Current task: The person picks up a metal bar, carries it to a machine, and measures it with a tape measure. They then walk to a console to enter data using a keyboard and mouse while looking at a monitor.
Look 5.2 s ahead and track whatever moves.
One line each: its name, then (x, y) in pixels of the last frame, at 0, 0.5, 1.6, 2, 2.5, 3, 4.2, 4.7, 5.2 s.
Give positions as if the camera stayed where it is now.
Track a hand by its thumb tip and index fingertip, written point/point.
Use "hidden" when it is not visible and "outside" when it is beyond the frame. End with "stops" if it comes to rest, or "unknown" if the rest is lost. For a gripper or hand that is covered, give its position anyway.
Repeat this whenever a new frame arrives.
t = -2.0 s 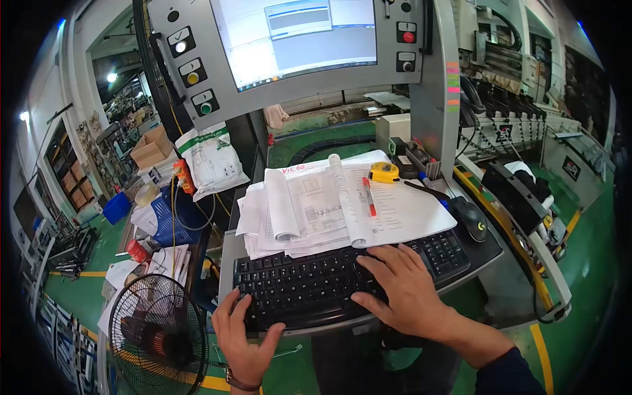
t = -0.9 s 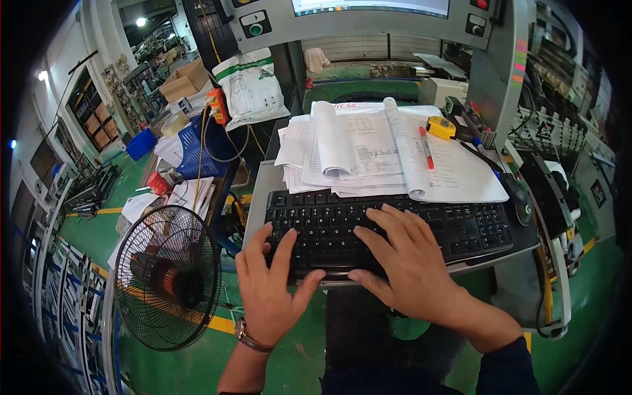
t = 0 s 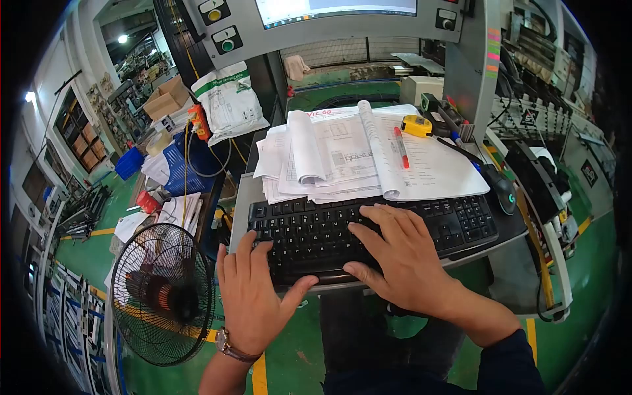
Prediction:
left hand: (312, 282)/(265, 243) (309, 284)/(264, 250) (252, 126)/(228, 123) (259, 133)/(237, 123) (257, 135)/(238, 128) (258, 135)/(240, 129) (254, 137)/(240, 133) stops
right hand: (351, 269)/(359, 227) (348, 265)/(358, 226) (495, 191)/(499, 171) (495, 187)/(497, 168) (493, 193)/(499, 169) (491, 196)/(499, 169) (494, 196)/(500, 170) stops

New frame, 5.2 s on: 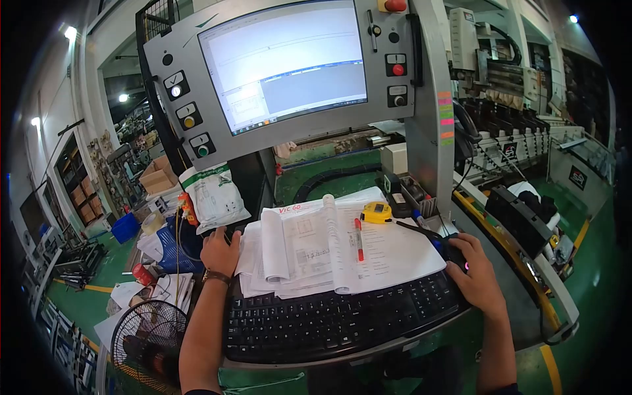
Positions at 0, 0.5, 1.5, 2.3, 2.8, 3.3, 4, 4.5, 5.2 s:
right hand: (450, 266)/(454, 241) (449, 266)/(455, 238) (452, 270)/(455, 242) (451, 269)/(455, 243) (451, 269)/(454, 241) (450, 270)/(454, 242) (450, 268)/(454, 242) (447, 264)/(454, 242) (464, 277)/(460, 269)

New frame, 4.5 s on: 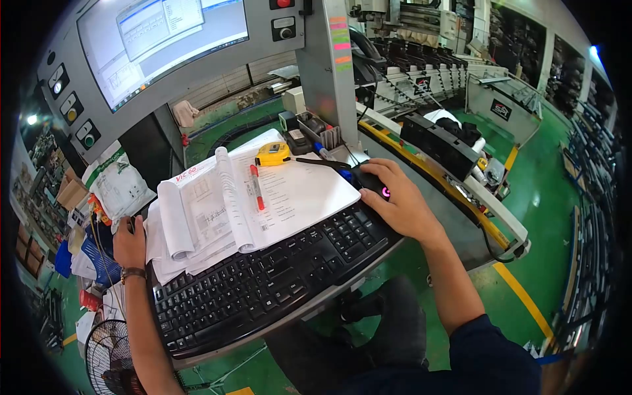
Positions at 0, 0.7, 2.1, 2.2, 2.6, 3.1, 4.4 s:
right hand: (363, 195)/(366, 169) (386, 206)/(378, 197) (366, 226)/(360, 224) (380, 199)/(376, 189) (370, 202)/(369, 166) (369, 203)/(364, 168) (375, 202)/(369, 169)

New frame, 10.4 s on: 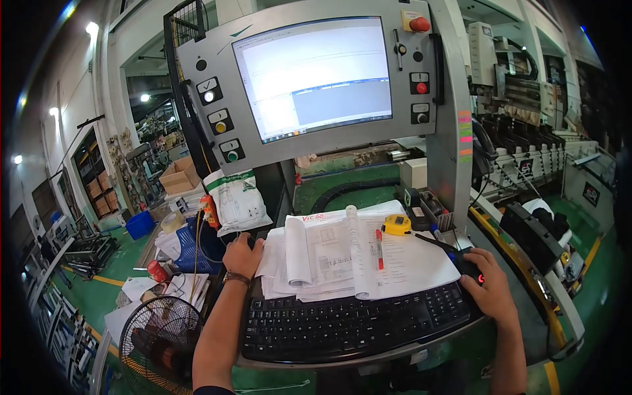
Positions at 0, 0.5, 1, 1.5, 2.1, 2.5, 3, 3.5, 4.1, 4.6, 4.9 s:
left hand: (260, 241)/(248, 238) (259, 241)/(248, 238) (259, 241)/(248, 239) (260, 242)/(248, 237) (259, 241)/(248, 238) (259, 241)/(248, 238) (240, 204)/(234, 200) unknown

